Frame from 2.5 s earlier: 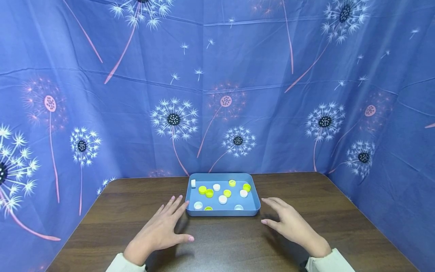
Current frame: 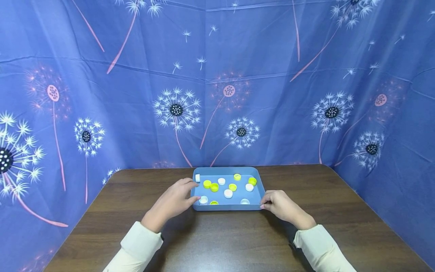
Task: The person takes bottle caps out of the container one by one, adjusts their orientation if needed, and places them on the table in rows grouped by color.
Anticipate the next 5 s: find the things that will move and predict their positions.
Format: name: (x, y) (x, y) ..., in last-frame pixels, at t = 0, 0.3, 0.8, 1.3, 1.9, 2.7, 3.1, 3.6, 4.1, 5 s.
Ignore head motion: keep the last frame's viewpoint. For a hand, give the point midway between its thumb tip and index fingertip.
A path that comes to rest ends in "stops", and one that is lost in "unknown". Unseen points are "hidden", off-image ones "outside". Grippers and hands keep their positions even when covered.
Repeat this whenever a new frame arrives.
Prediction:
white bottle cap: (203, 199) (203, 199) (205, 200) (205, 200) (204, 199) (204, 198) (201, 206) (199, 213) (196, 218) (197, 218)
left hand: (203, 194) (208, 195) (209, 202) (208, 203) (207, 199) (207, 200) (208, 208) (203, 217) (199, 223) (199, 222)

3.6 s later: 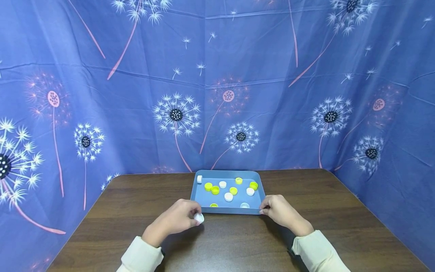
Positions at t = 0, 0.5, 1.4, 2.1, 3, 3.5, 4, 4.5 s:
left hand: (203, 222) (198, 228) (198, 227) (201, 217) (235, 187) (238, 196) (235, 200) (234, 199)

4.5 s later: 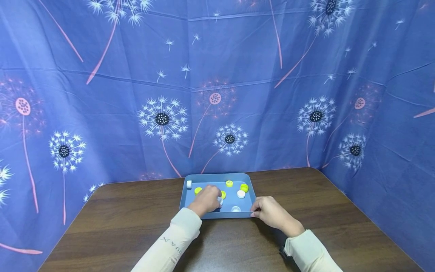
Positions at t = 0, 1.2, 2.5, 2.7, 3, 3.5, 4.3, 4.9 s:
white bottle cap with green mark: (220, 200) (218, 191) (200, 220) (202, 226) (198, 231) stops
left hand: (225, 203) (225, 193) (206, 226) (207, 232) (203, 236) (202, 236) (202, 233) (202, 222)

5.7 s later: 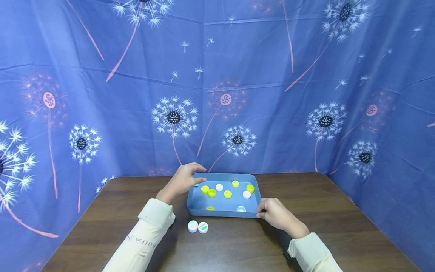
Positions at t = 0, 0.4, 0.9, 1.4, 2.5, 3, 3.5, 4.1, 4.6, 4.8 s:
yellow bottle cap: (205, 189) (205, 189) (205, 189) (205, 190) (205, 180) (193, 196) (195, 227) (190, 240) stops
left hand: (210, 177) (209, 181) (212, 189) (209, 194) (210, 183) (198, 199) (199, 235) (194, 248) stops

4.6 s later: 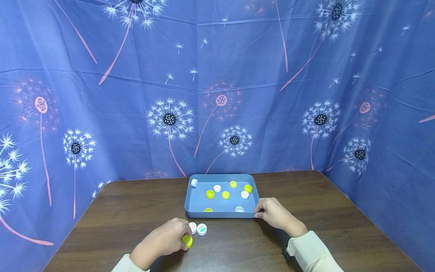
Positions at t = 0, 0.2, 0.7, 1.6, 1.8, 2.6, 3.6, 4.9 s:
left hand: (191, 248) (191, 247) (191, 247) (193, 218) (194, 202) (217, 185) (215, 196) (216, 194)

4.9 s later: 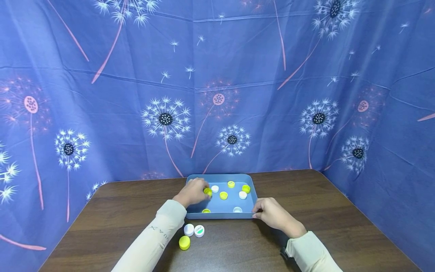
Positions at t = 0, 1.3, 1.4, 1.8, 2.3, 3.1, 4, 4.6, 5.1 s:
yellow bottle cap: (207, 193) (206, 201) (207, 204) (202, 225) (198, 239) (196, 242) stops
left hand: (213, 195) (214, 203) (213, 207) (209, 229) (205, 245) (201, 249) (201, 249) (197, 237) (199, 191)

